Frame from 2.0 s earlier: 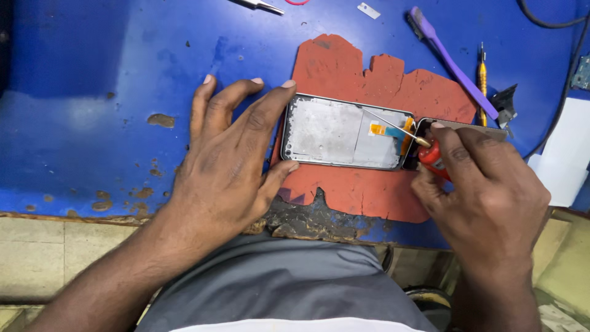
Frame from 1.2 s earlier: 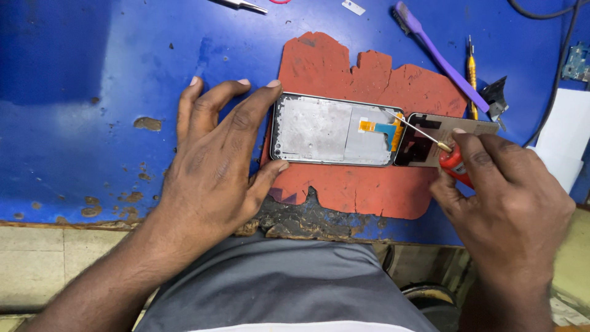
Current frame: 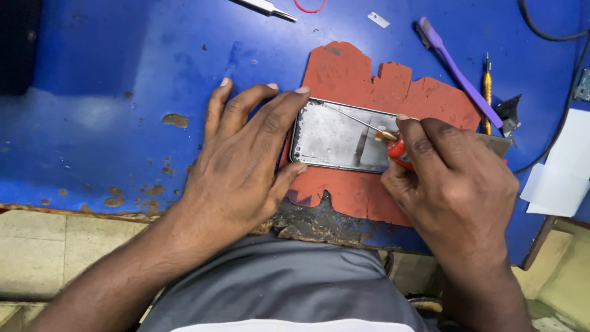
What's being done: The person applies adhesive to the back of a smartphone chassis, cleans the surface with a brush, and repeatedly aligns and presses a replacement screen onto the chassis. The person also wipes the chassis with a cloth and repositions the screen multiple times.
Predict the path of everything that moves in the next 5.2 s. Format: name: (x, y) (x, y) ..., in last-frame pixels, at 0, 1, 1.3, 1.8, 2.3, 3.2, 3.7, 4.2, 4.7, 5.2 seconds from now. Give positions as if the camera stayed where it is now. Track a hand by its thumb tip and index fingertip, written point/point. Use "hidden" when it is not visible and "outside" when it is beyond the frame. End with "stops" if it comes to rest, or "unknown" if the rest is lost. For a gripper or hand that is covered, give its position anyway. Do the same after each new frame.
red rotary tool with metal needle: (399, 150) (389, 146) (390, 149) (386, 153) (385, 153) (385, 160) (392, 142) (375, 52) (357, 35) (355, 31)
right hand: (400, 159)/(407, 121) (391, 157)/(395, 119) (394, 161)/(397, 121) (391, 165)/(393, 129) (389, 166)/(392, 126) (391, 170)/(391, 134) (410, 137)/(401, 107) (421, 61)/(373, 30) (404, 61)/(355, 28) (405, 63)/(347, 30)

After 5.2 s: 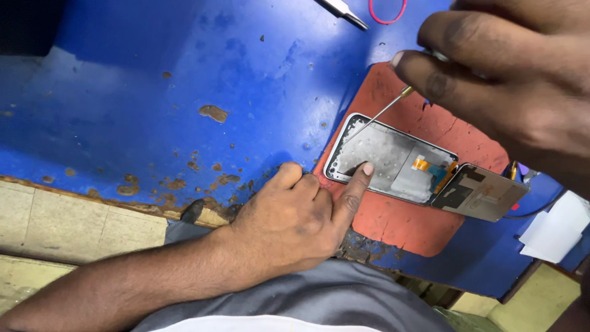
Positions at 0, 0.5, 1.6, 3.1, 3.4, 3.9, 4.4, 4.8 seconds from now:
red rotary tool with metal needle: (433, 61) (447, 68) (570, 107) (588, 74) stops
purple toothbrush: (516, 172) (516, 172) (516, 172) (425, 150) (427, 150) (430, 155) (418, 141) (491, 181)
left hand: (328, 212)/(363, 168) (330, 213)/(361, 167) (294, 189)/(316, 170) (330, 209)/(351, 181) (332, 211)/(330, 199) (331, 211)/(328, 202) (326, 209)/(328, 196) (321, 206)/(323, 194)
right hand: (457, 96)/(408, 49) (457, 102)/(418, 55) (531, 121)/outside (389, 162)/(381, 138) (379, 173)/(372, 148) (385, 157)/(373, 137) (389, 149)/(389, 131) (464, 173)/(469, 173)

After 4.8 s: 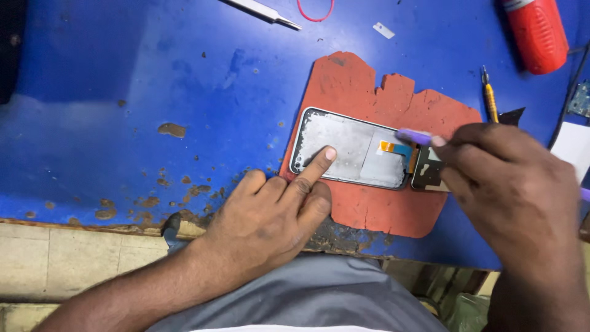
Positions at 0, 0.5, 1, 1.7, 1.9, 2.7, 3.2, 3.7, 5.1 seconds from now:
purple toothbrush: (452, 149) (360, 131) (360, 134) (471, 209) (477, 206) (459, 215) (439, 196) (444, 205) (447, 236)
left hand: (306, 205)/(307, 192) (296, 177)/(306, 91) (300, 174)/(308, 91) (330, 206)/(316, 158) (359, 214)/(379, 171) (357, 207)/(367, 150) (354, 213)/(365, 180) (291, 181)/(288, 167) (161, 159)/(133, 167)
right hand: (437, 149)/(442, 148) (356, 143)/(350, 127) (371, 151)/(365, 138) (458, 201)/(475, 204) (466, 205)/(480, 207) (451, 207)/(463, 206) (437, 192)/(445, 192) (441, 196)/(452, 196) (446, 234)/(458, 235)

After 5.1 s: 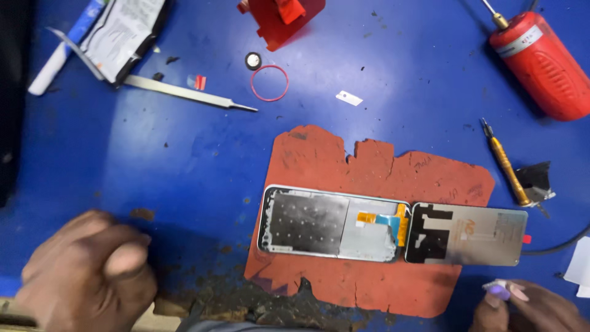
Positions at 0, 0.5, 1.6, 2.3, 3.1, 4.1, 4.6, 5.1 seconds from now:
purple toothbrush: (499, 293) (498, 319) (520, 279) (524, 282) (530, 296) (426, 219) (449, 235) (441, 276)
replacement phone screen: (466, 234) (466, 234) (466, 234) (466, 234) (458, 218) (275, 215) (272, 219) (267, 217)
left hand: (148, 234)/(131, 237) (128, 258)/(136, 243) (183, 239)/(172, 225) outside/(281, 299) (415, 227)/(460, 189) (313, 270)/(324, 169) (305, 262)/(321, 169) (317, 270)/(323, 167)
right hand: (497, 291)/(513, 294) (500, 316)/(509, 301) (501, 261)/(522, 251) (500, 257)/(524, 258) (506, 267)/(530, 270) (416, 202)/(416, 199) (450, 233)/(447, 224) (439, 270)/(441, 264)

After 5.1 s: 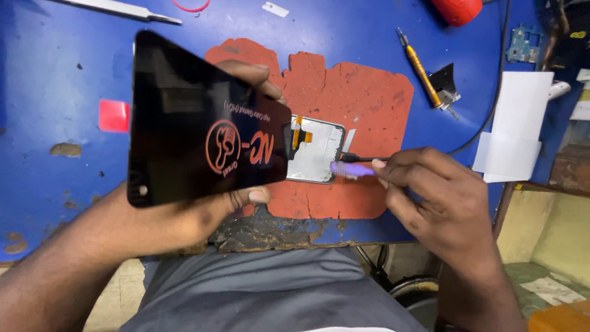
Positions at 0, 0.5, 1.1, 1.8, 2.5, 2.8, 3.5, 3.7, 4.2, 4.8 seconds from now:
purple toothbrush: (378, 172) (398, 186) (389, 170) (380, 177) (378, 177) (383, 150) (421, 114) stops
replacement phone screen: (208, 126) (190, 113) (190, 113) (182, 108) (181, 110) (184, 111) (298, 160) (348, 149) (459, 161) (428, 172)
left hand: (269, 184)/(258, 72) (271, 186)/(252, 64) (269, 190)/(255, 66) (262, 187)/(247, 64) (257, 185)/(241, 62) (258, 185)/(246, 66) (311, 204)/(323, 103) (325, 187)/(350, 74) (112, 1)/outside (136, 51)/(136, 28)
right hand: (379, 180)/(380, 172) (378, 196)/(369, 176) (391, 179)/(386, 166) (377, 194)/(371, 174) (385, 183)/(380, 172) (386, 155)/(383, 142) (327, 196)/(356, 136) (328, 184)/(364, 114) (387, 214)/(404, 139) (354, 201)/(402, 134)

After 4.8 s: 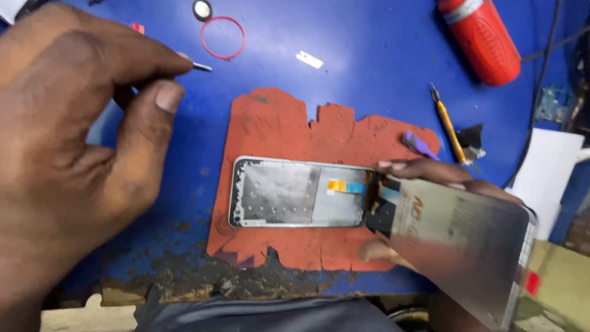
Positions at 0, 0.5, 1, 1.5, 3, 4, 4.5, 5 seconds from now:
smartphone chassis: (301, 193) (301, 193) (301, 193) (301, 193) (301, 191) (316, 192) (337, 169) (343, 123)
replacement phone screen: (454, 244) (340, 208) (315, 206) (298, 192) (301, 182) (317, 191) (332, 169) (333, 119)
left hand: (159, 93)/(162, 73) (275, 288)/(304, 150) (275, 275)/(311, 180) (255, 244)/(297, 163) (259, 196)/(292, 111) (251, 201)/(320, 152) (305, 179)/(317, 148) (319, 116)/(342, 87)
right hand: (369, 257)/(425, 193) (337, 239)/(385, 186) (343, 236)/(383, 172) (343, 224)/(375, 170) (352, 219)/(356, 181) (353, 198)/(357, 160) (368, 182)/(380, 161) (365, 159)/(390, 87)

